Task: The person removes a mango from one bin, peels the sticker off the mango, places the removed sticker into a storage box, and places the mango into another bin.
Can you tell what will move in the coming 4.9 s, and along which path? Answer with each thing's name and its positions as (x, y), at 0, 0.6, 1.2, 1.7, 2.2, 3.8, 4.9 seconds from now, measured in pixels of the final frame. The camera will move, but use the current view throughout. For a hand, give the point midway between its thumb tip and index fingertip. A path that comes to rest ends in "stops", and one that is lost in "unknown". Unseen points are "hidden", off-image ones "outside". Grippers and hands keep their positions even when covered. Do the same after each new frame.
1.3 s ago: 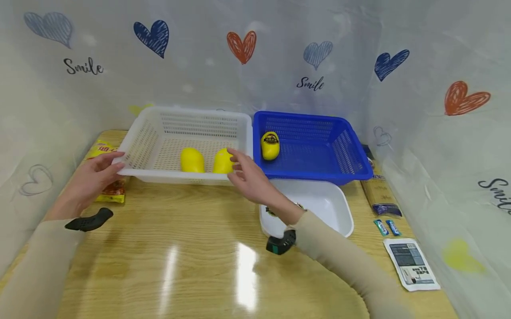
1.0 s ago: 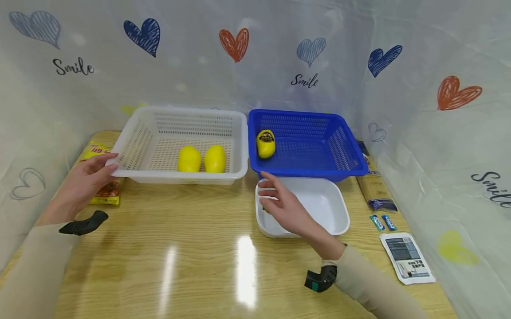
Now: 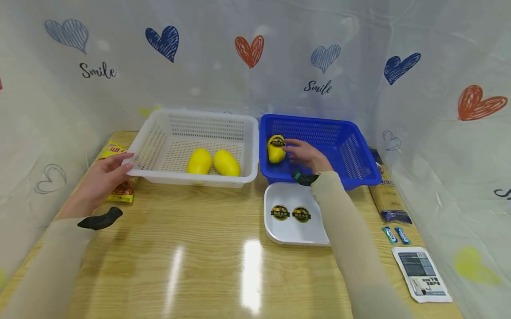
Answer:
yellow mango: (276, 150) (276, 149) (284, 153) (293, 159) (280, 190) (223, 232) (224, 234)
round black and gold sticker: (277, 142) (276, 141) (284, 145) (291, 150) (280, 182) (224, 224) (223, 227)
left hand: (129, 158) (129, 158) (130, 159) (131, 159) (130, 159) (132, 163) (221, 228)
right hand: (282, 145) (273, 147) (280, 150) (292, 154) (282, 187) (227, 224) (225, 220)

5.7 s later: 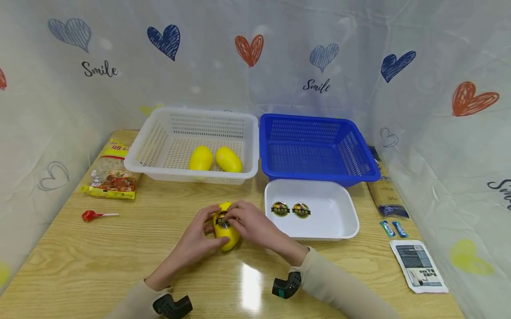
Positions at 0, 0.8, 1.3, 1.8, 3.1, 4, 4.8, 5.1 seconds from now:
yellow mango: (226, 227) (227, 226) (228, 226) hidden (228, 226) (236, 227) (228, 216) (228, 172)
round black and gold sticker: (224, 220) (305, 196) (323, 203) (321, 208) stops
right hand: (224, 220) (298, 199) (316, 206) (316, 211) (317, 210) (244, 218) (223, 216) (224, 170)

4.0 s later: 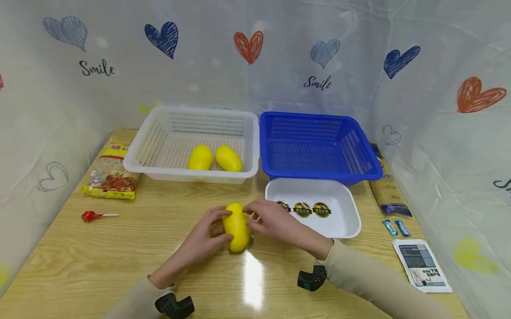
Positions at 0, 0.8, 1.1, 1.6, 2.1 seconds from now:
yellow mango: (236, 227) (228, 217) (228, 172) (229, 137) hidden
left hand: (229, 225) (135, 154) (132, 156) (132, 157) unknown
right hand: (244, 218) (223, 216) (223, 170) (225, 146) unknown

